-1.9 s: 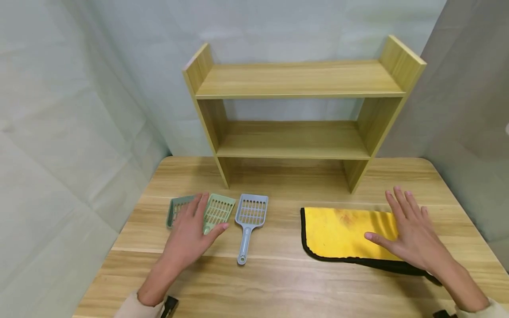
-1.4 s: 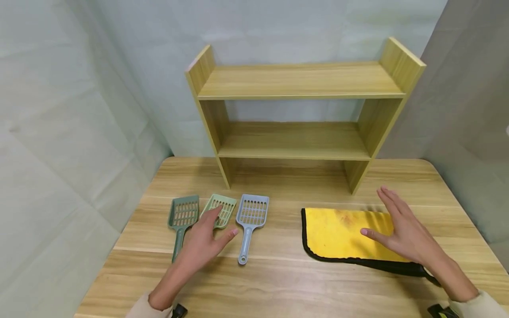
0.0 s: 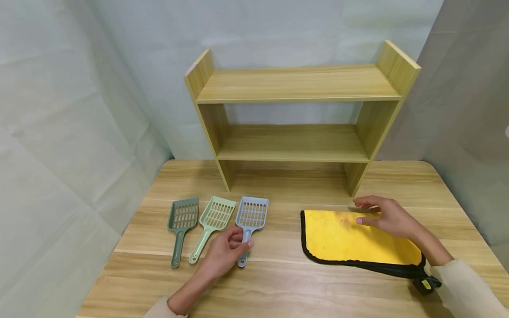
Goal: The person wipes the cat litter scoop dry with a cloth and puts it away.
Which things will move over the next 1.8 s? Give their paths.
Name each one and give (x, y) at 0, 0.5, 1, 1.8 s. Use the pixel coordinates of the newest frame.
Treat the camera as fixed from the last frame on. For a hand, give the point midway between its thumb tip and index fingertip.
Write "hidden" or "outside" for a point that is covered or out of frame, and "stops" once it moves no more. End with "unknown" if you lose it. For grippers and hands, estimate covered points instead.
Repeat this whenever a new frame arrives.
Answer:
yellow cloth with black trim: (362, 240) (362, 240) (362, 239) (350, 230)
left hand: (239, 238) (236, 243) (230, 241) (224, 227)

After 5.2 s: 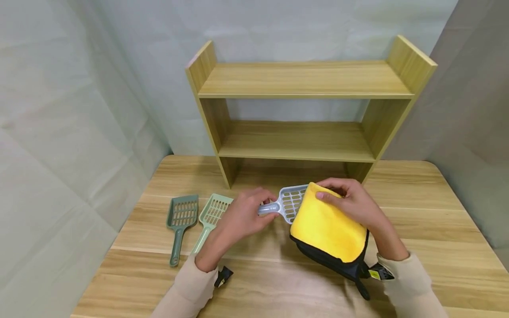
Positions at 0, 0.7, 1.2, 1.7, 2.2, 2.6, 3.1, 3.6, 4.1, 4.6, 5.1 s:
yellow cloth with black trim: (330, 231) (324, 240) (323, 238) (330, 232) (331, 231) (323, 237) (320, 240) (326, 239) (326, 240) (319, 243) (320, 244)
left hand: (268, 210) (279, 218) (278, 217) (269, 212) (266, 210) (273, 213) (278, 214) (266, 213) (263, 212) (274, 213) (275, 213)
right hand: (307, 194) (294, 204) (297, 205) (309, 197) (307, 197) (298, 203) (293, 207) (301, 207) (300, 207) (292, 210) (293, 211)

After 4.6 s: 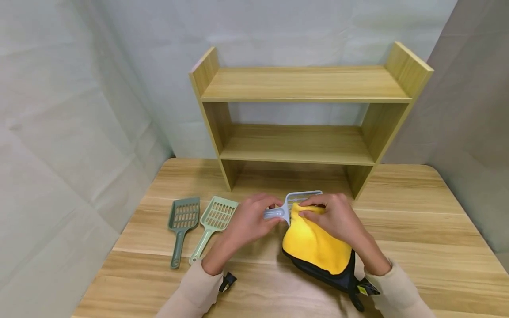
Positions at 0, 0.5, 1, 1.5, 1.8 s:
light blue litter scoop: (291, 208) (292, 208) (285, 204) (276, 194) (274, 190)
yellow cloth with black trim: (319, 245) (320, 246) (328, 239) (331, 221) (330, 220)
left hand: (274, 215) (276, 215) (263, 208) (253, 200) (250, 197)
right hand: (292, 212) (294, 213) (304, 204) (315, 194) (318, 190)

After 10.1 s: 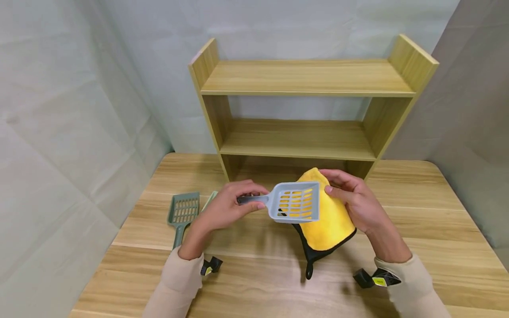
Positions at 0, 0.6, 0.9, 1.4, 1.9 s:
light blue litter scoop: (285, 201) (286, 201) (293, 200) (294, 200) (279, 187)
yellow cloth with black trim: (321, 215) (319, 215) (312, 219) (313, 220) (325, 213)
left hand: (259, 202) (259, 203) (266, 203) (266, 202) (253, 193)

